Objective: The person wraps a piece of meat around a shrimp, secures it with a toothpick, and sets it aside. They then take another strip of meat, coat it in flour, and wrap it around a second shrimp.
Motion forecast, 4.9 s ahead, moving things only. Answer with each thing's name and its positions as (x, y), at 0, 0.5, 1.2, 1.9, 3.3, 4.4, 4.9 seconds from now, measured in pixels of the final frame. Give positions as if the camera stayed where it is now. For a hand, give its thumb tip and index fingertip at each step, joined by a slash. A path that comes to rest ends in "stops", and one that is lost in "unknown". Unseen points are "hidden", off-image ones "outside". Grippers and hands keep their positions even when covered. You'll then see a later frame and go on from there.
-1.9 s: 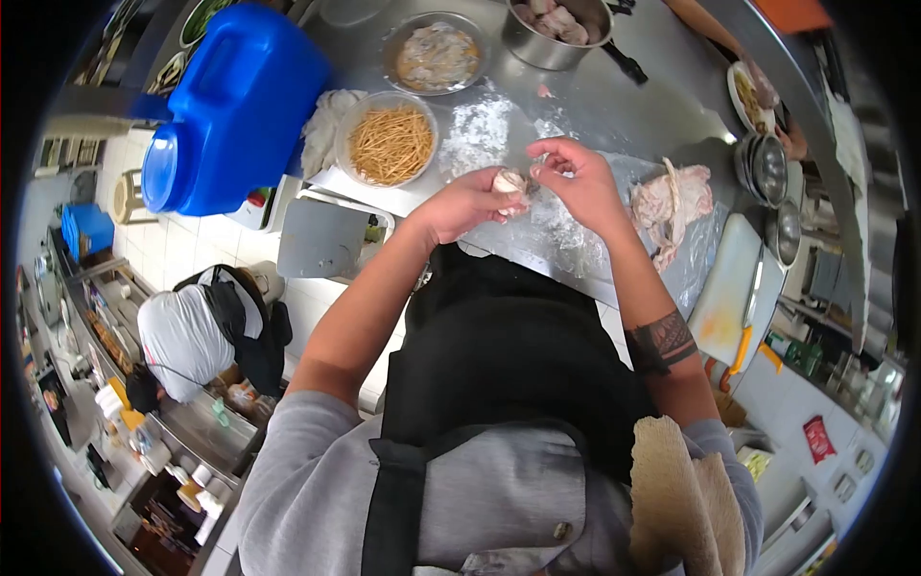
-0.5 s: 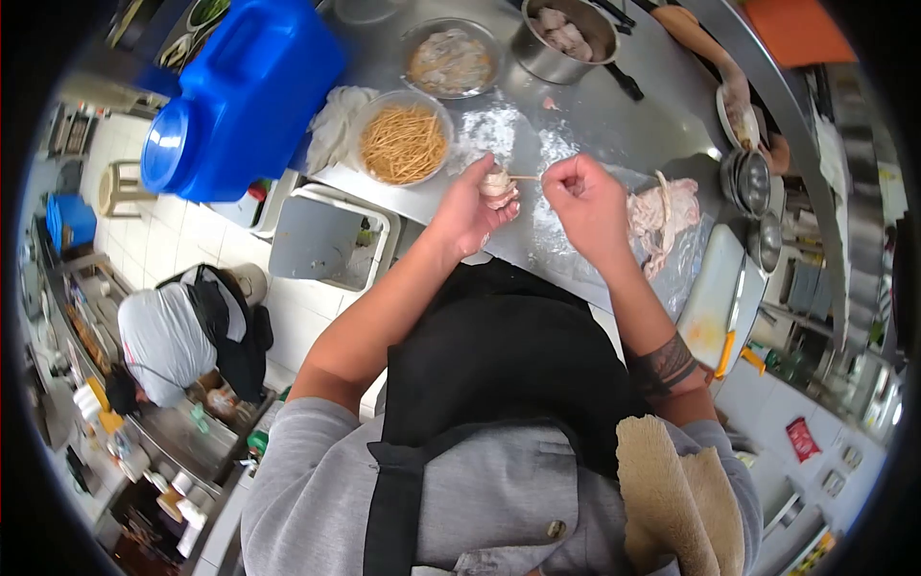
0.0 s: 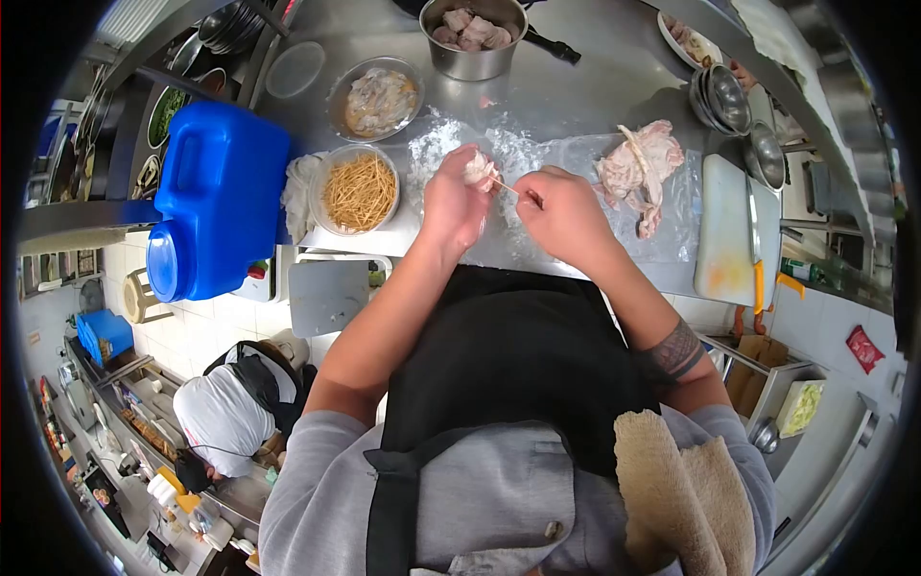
wooden toothpick: (507, 187) (500, 186) (498, 186) (496, 182) (517, 180) (513, 178) (519, 173)
left hand: (470, 147)/(475, 142) (466, 142)/(471, 135) (468, 140)/(476, 135) (457, 139)/(464, 132) (482, 174)/(497, 138) (460, 151)/(471, 122) (478, 149)/(497, 130)
right hand: (523, 193)/(519, 184) (514, 195)/(514, 191) (512, 195)/(511, 187) (512, 201)/(503, 193) (525, 181)/(515, 179) (528, 183)/(520, 179) (524, 173)/(513, 172)

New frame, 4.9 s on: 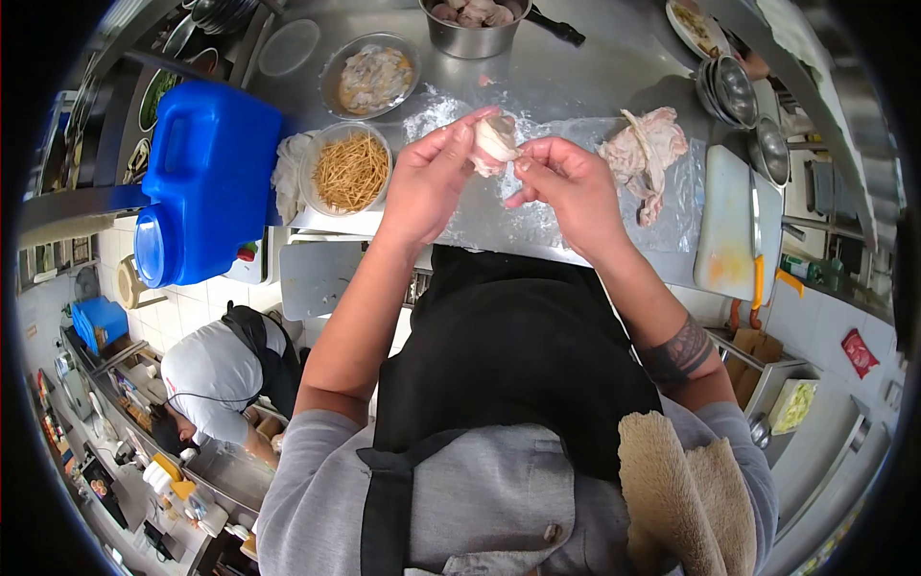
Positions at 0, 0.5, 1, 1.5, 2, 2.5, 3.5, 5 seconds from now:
meat-wrapped shrimp roll: (494, 143) (500, 146) (512, 109) hidden hidden hidden hidden hidden
long pale meat strip: (649, 160) (649, 160) (649, 160) (649, 160) (638, 159) (524, 151) (595, 167) (653, 196)
left hand: (475, 126)/(496, 107) (482, 131)/(500, 113) (450, 159)/(448, 148) (448, 188)/(452, 181) (517, 188)/(521, 184) (522, 152)/(531, 160) (605, 181)/(601, 142) (638, 183)/(643, 178)
right hand: (523, 152)/(512, 151) (518, 154)/(512, 156) (522, 119)/(516, 118) (597, 144)/(602, 137) (640, 172)/(644, 163) (544, 188)/(546, 172) (610, 183)/(601, 180) (674, 191)/(667, 182)

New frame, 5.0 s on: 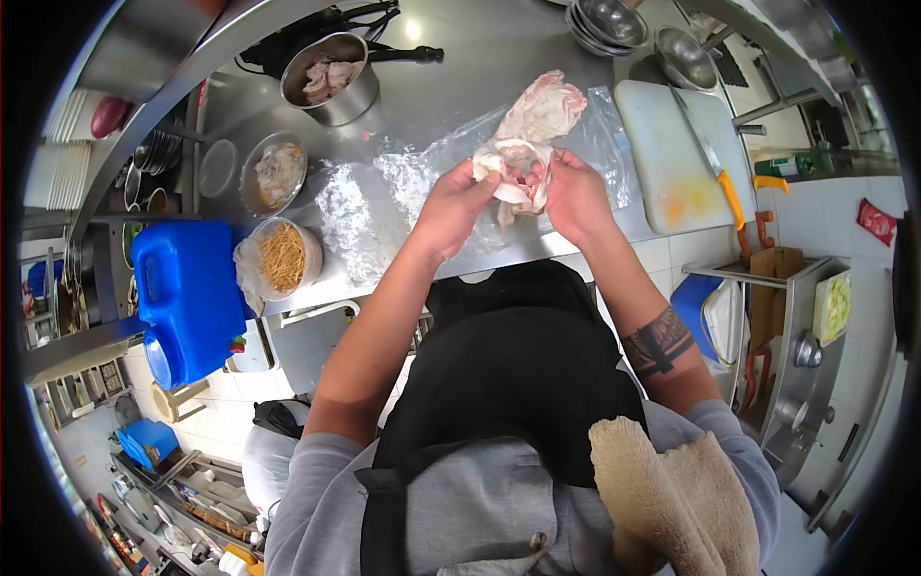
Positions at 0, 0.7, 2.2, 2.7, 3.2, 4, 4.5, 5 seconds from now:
long pale meat strip: (527, 170) (668, 166) (377, 224) (383, 214) (383, 219) (371, 198) stops
pink fatty meat strip: (498, 170) (514, 145) (521, 161) (521, 161) (521, 161) (509, 153) (520, 169) (502, 171)
left hand: (496, 166)/(507, 158) (504, 104)/(505, 107) (369, 171)/(358, 186) (376, 154)/(348, 154) (381, 207)/(374, 187) (503, 150)/(497, 141) (514, 168)/(507, 160) (451, 171)/(459, 173)
right hand: (549, 154)/(538, 148) (690, 147)/(682, 140) (396, 255)/(400, 264) (396, 253)/(409, 274) (415, 231)/(432, 246) (510, 150)/(513, 156) (531, 154)/(523, 162) (575, 162)/(562, 162)

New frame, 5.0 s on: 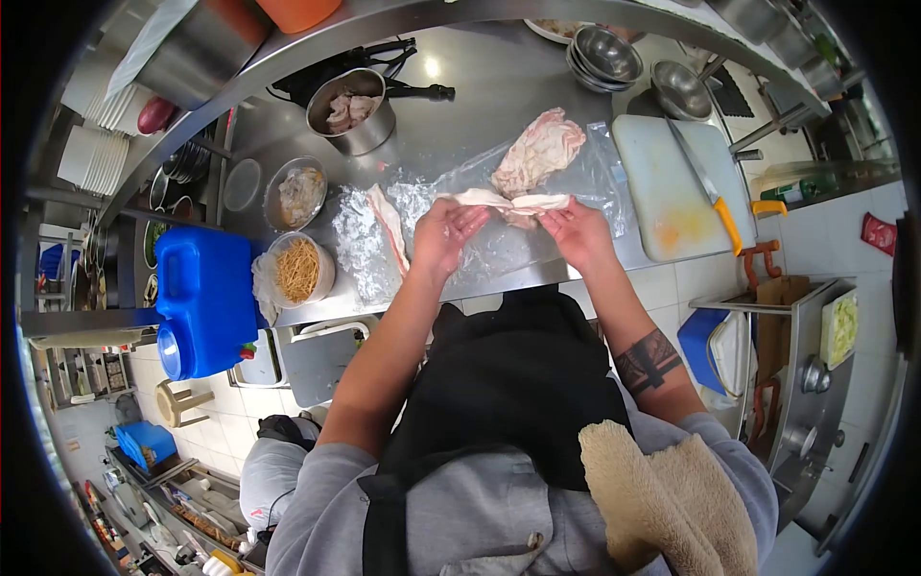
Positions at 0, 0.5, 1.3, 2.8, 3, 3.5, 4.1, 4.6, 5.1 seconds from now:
pink fatty meat strip: (504, 202) (494, 201) (489, 195) (393, 263) (395, 254) (391, 233) (390, 233) stops
left hand: (455, 199)/(462, 202) (439, 204)/(444, 203) (421, 195)/(425, 192) (369, 235)/(369, 234) (374, 226)/(373, 223) (382, 215)/(369, 201) (376, 202)/(365, 190) (374, 216)/(375, 205) (384, 228)/(380, 210)
right hand: (570, 192)/(558, 193) (616, 177)/(605, 174) (633, 180)/(621, 179) (396, 274)/(399, 275) (394, 268)/(399, 273) (393, 253)/(396, 260) (398, 263)/(410, 276) (399, 267)/(415, 261) (397, 275)/(392, 267)

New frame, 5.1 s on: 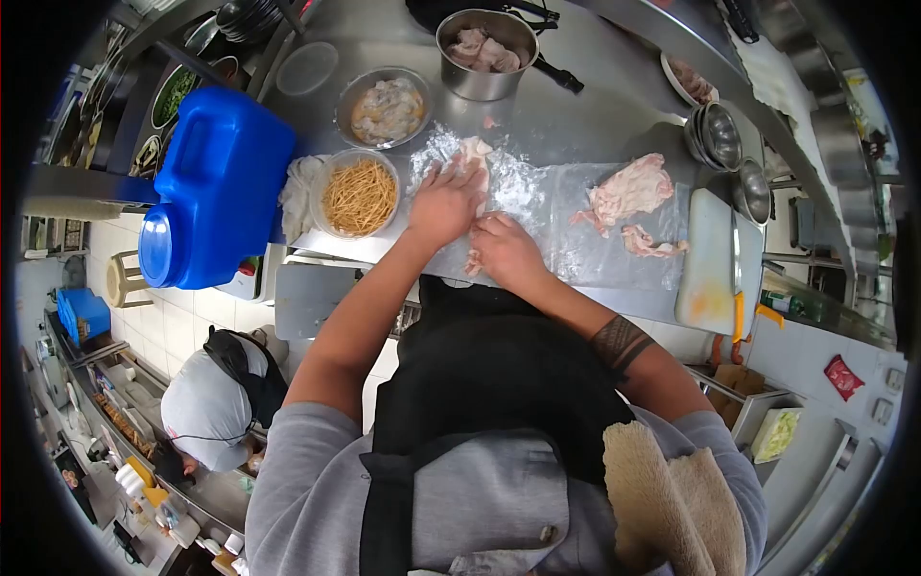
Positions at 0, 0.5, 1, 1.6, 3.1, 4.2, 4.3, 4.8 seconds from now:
raw shrimp: hidden hidden hidden (475, 197) (478, 255) (467, 270) (478, 259) (481, 248)
left hand: (479, 192)/(479, 170) (476, 183)/(471, 161) (465, 273)/(480, 251) (460, 272)/(471, 257) (472, 244)/(484, 234) (472, 278)/(484, 252) (477, 263)/(482, 247) (470, 253)/(473, 239)
right hand: (478, 249)/(477, 238) (480, 234)/(478, 225) (388, 106)/(389, 96) (470, 196)/(469, 192) (486, 275)/(478, 267) (487, 268)/(483, 260) (489, 261)/(484, 256) (486, 232)/(488, 220)

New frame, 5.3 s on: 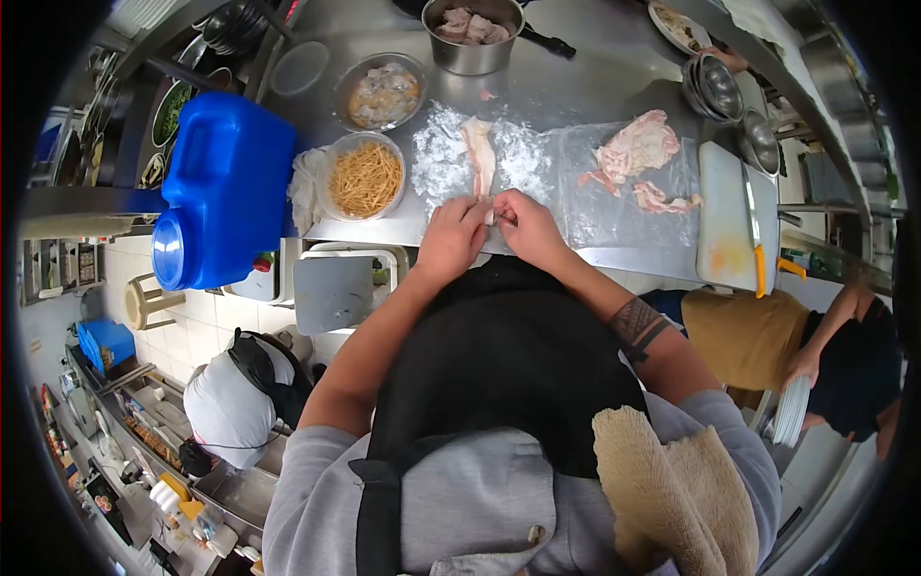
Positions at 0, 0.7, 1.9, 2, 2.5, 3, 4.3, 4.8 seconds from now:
long pale meat strip: (482, 164) (483, 158) (483, 153) (482, 151) (485, 161) (484, 159) (481, 135) (472, 131)
pink fatty meat strip: (484, 168) (484, 162) (484, 157) (484, 155) (487, 170) (487, 169) (482, 138) (472, 131)
raw shrimp: (492, 215) (491, 194) (496, 182) (502, 181) (492, 174) (498, 171) (490, 135) hidden
left hand: (482, 225)/(488, 204) (482, 190)/(474, 182) (489, 188)/(491, 172) (491, 185)/(488, 171) (492, 184)/(486, 166) (490, 169)/(485, 163) (478, 138)/(473, 128) (478, 140)/(473, 122)
right hand: (502, 216)/(501, 201) (495, 191)/(497, 191) (499, 180)/(498, 176) (501, 184)/(499, 173) (490, 168)/(490, 165) (497, 179)/(495, 160) (487, 135)/(486, 126) (488, 124)/(485, 121)

